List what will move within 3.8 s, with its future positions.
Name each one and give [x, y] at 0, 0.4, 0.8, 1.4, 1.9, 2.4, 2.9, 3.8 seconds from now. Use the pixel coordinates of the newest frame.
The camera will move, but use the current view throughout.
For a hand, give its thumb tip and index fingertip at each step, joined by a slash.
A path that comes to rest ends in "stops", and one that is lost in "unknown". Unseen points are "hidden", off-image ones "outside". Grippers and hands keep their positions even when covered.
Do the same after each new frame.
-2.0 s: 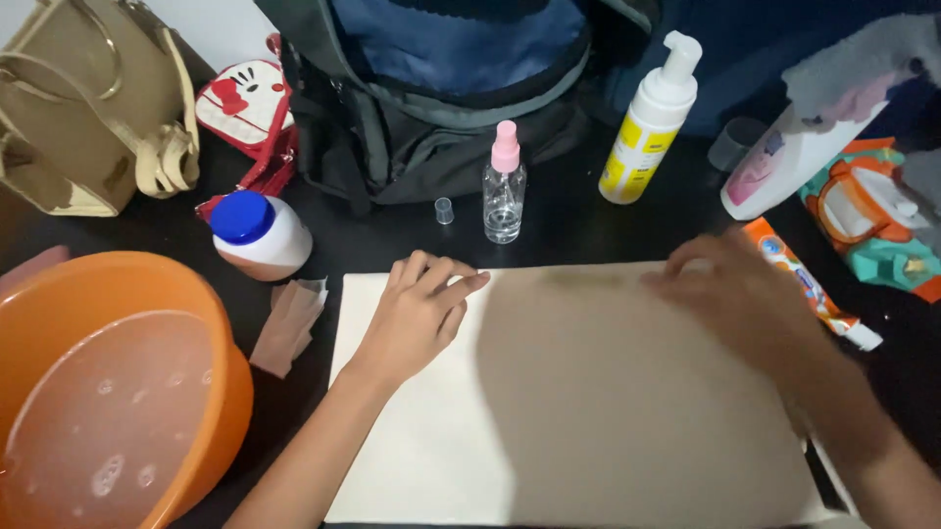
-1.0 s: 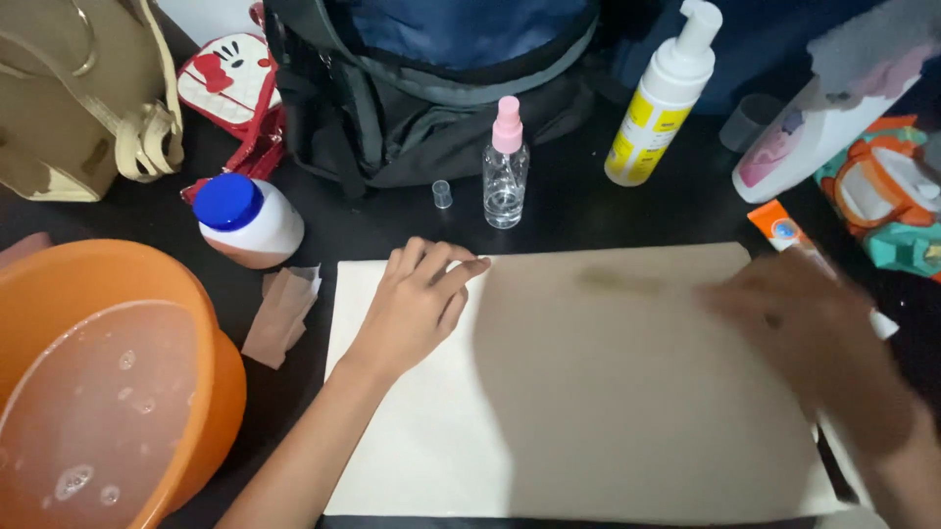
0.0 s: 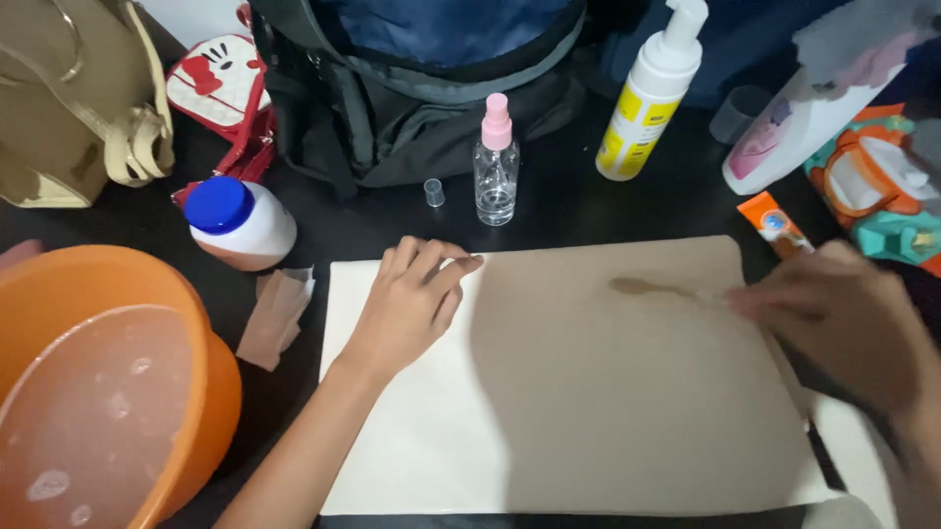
white and tan toothbrush: [718, 298] [676, 345] [677, 352] [658, 409] [652, 397] [645, 397] [697, 424] [724, 371]
right hand: [743, 312]/[722, 314] [711, 345]/[690, 355] [730, 340]/[704, 344] [721, 384]/[691, 397] [698, 379]/[669, 393] [723, 380]/[662, 383] [745, 413]/[708, 426] [781, 384]/[739, 366]

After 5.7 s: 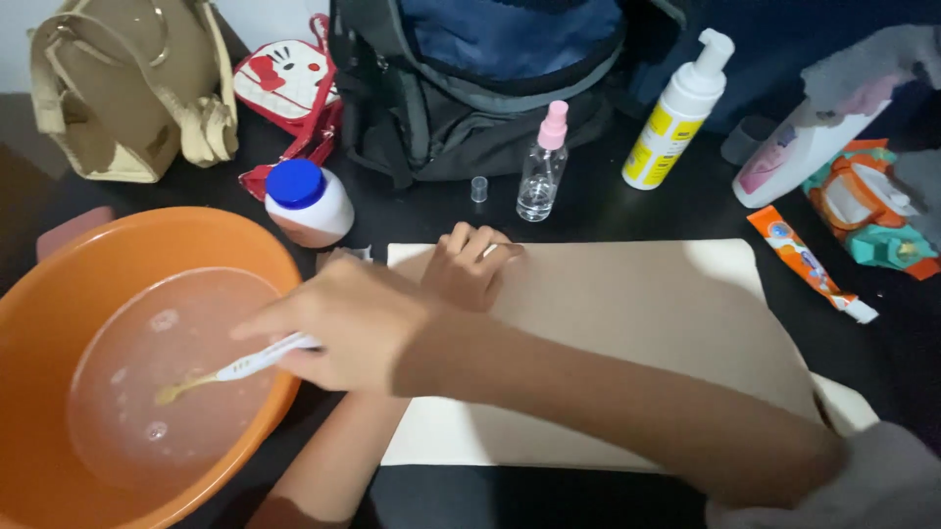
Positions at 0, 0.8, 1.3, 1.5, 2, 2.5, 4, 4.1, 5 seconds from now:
white and tan toothbrush: [257, 361] [207, 316] [287, 300] [282, 306] [339, 303] [326, 364] [709, 287] [704, 307] [687, 405]
right hand: [300, 341]/[256, 337] [281, 329]/[198, 324] [368, 321]/[308, 321] [371, 344]/[321, 334] [379, 345]/[364, 294] [386, 389]/[364, 350] [751, 310]/[741, 299] [753, 319]/[737, 308] [735, 391]/[704, 381]

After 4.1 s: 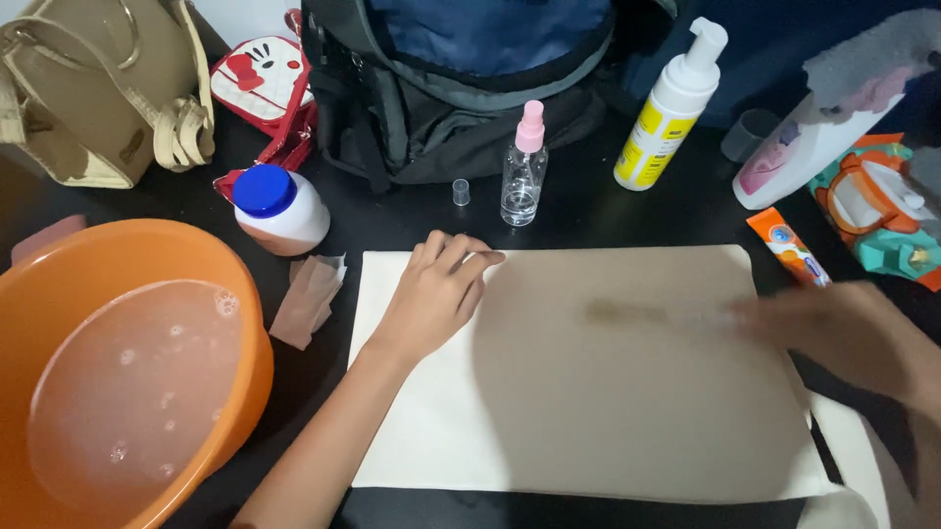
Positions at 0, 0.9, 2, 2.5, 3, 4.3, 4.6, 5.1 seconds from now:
white and tan toothbrush: [698, 316] [679, 419] [725, 364] [744, 403] [771, 459] [686, 284] [658, 312] [447, 235]
right hand: [750, 330]/[734, 318] [729, 407]/[698, 394] [771, 363]/[789, 369] unknown

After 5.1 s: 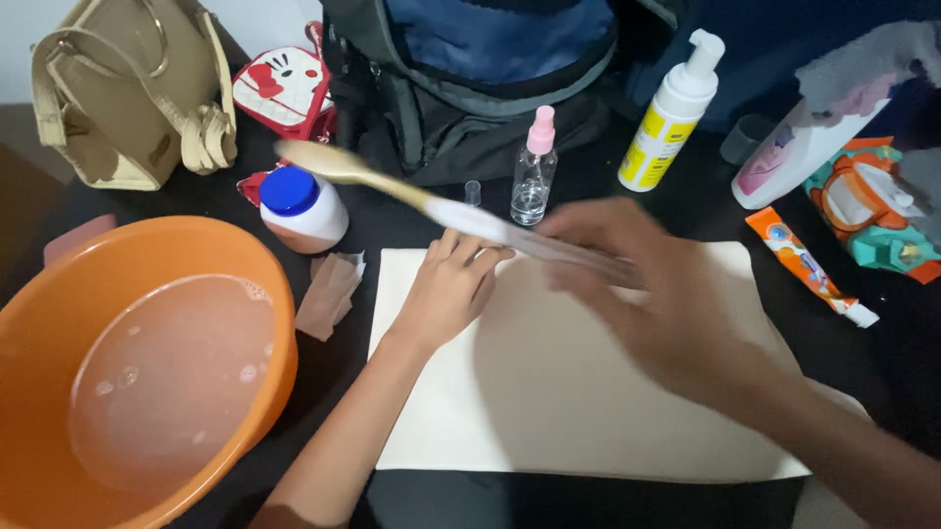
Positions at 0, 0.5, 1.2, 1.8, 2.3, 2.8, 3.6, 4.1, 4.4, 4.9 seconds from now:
white and tan toothbrush: [473, 222] [326, 366] [724, 235] [706, 234] stops
gray and purple cleaning cloth: [862, 71] [862, 71] [862, 71] [796, 132] [746, 179] [655, 207] [611, 277] [593, 409] [647, 445] [681, 265]
right hand: [557, 273]/[547, 231] [410, 385]/[416, 370] [804, 219]/[805, 196] unknown

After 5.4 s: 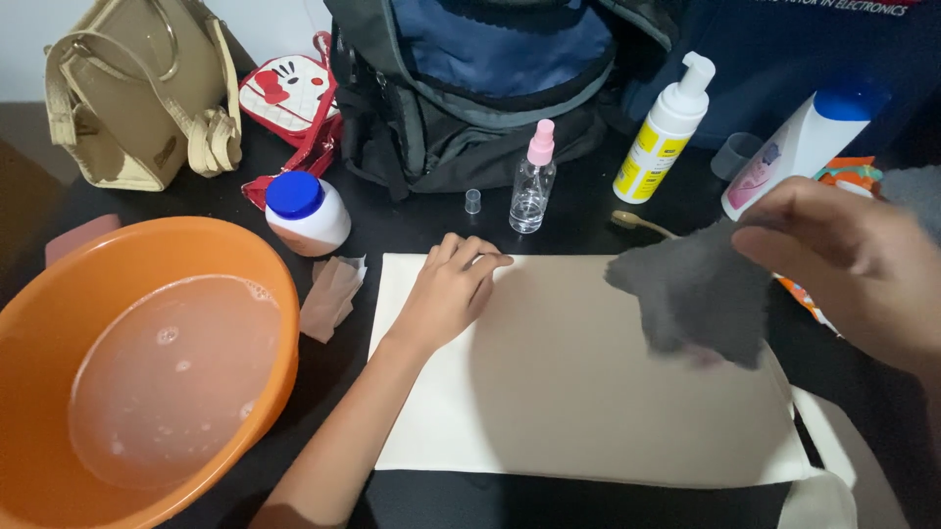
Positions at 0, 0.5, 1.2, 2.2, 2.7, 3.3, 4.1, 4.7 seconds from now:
gray and purple cleaning cloth: [697, 291] [698, 295] [626, 349] [559, 371] [618, 277] [606, 465] [587, 282] [545, 420]
right hand: [742, 236]/[738, 244] [748, 195]/[718, 212] [640, 331]/[620, 277] [572, 519]/[529, 374] [613, 342]/[605, 271] [640, 519]/[586, 484] [570, 356]/[582, 255] [560, 523]/[516, 413]

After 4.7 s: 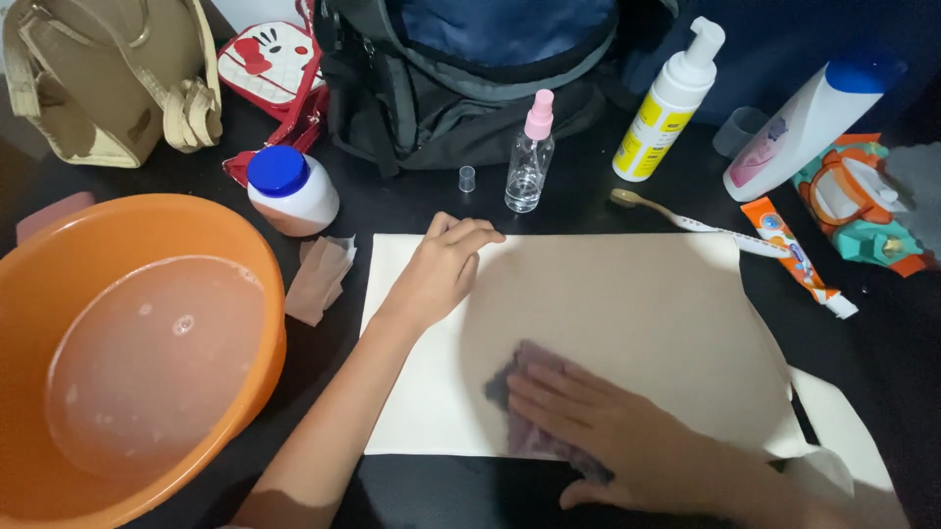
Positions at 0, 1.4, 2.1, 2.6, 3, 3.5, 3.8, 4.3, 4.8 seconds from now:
gray and purple cleaning cloth: [541, 404] [723, 468] [300, 217] [172, 347] [62, 304] [187, 366] [144, 323] [225, 351] [185, 342]
left hand: [463, 252]/[500, 239] [467, 251]/[501, 239] [467, 230]/[468, 229] [486, 250]/[502, 241] [493, 238]/[502, 234] [496, 250]/[509, 240] [430, 239]/[429, 242] [495, 253]/[509, 243] [489, 253]/[506, 242]
right hand: [555, 507]/[511, 398] [711, 402]/[706, 409] [296, 238]/[310, 206] [244, 373]/[201, 371] [51, 257]/outside [208, 345]/[206, 362] [131, 273]/[127, 293] [194, 346]/[204, 337] [227, 335]/[156, 331]

